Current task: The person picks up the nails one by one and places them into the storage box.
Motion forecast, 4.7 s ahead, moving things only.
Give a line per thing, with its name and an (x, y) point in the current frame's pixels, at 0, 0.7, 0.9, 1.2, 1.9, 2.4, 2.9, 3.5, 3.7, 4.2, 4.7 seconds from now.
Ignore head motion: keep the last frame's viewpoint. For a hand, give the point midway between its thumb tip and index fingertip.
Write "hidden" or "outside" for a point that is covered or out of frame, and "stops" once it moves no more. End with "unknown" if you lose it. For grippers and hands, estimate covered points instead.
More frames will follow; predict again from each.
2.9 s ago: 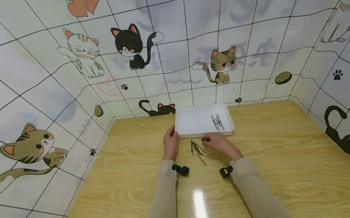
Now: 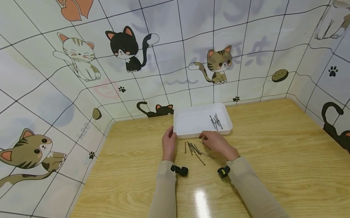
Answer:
dark metal nail: (203, 142) (204, 140) (204, 136) (208, 130) (213, 122) (211, 120) (211, 120) (212, 120) (212, 121) hidden hidden
right hand: (203, 140) (204, 138) (203, 135) (205, 130) (212, 117) (210, 115) (210, 115) (212, 116) (212, 116) (207, 113) (207, 114)

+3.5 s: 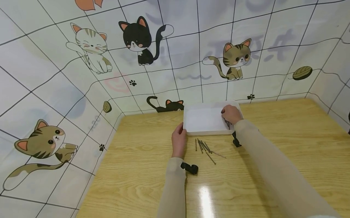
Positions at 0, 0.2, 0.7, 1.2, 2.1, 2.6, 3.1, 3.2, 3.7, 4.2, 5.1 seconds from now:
dark metal nail: hidden hidden hidden hidden hidden hidden (218, 154) (218, 154) (214, 152) (211, 150) (211, 151)
right hand: (225, 114) (225, 114) (220, 111) (220, 111) (219, 126) (217, 131) (212, 143) (213, 145) (212, 151) (214, 151) (216, 154)

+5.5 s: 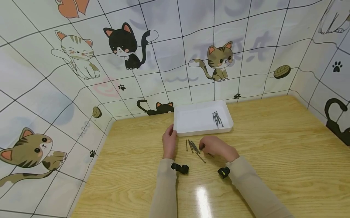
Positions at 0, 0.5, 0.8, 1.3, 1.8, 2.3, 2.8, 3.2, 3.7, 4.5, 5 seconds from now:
dark metal nail: (201, 148) (206, 146) (207, 143) (208, 132) (209, 118) (210, 118) (210, 121) (210, 121) (210, 121) (214, 120) (216, 117)
right hand: (204, 150) (205, 144) (206, 139) (206, 129) (208, 115) (209, 115) (211, 118) (211, 118) (212, 118) (217, 116) (220, 114)

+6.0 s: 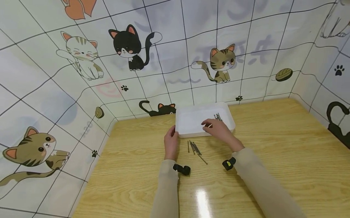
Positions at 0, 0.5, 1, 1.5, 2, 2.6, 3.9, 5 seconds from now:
right hand: (205, 126) (199, 138) (199, 143) (198, 148) (198, 151) (200, 151) (205, 149) (205, 147)

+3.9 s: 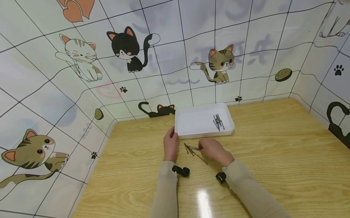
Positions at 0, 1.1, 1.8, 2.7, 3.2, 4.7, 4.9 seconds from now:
dark metal nail: (197, 149) (203, 147) (207, 142) (210, 123) (211, 118) (211, 121) (211, 122)
right hand: (204, 150) (204, 148) (208, 143) (211, 122) (213, 115) stops

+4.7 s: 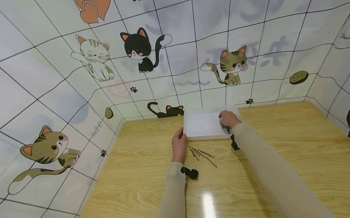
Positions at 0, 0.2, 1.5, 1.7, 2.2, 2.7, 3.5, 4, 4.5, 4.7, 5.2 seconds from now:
right hand: (223, 119) (222, 117) (211, 128) (210, 131) (207, 142) (207, 147) (207, 157) (212, 159) (211, 161) (211, 160) (208, 151)

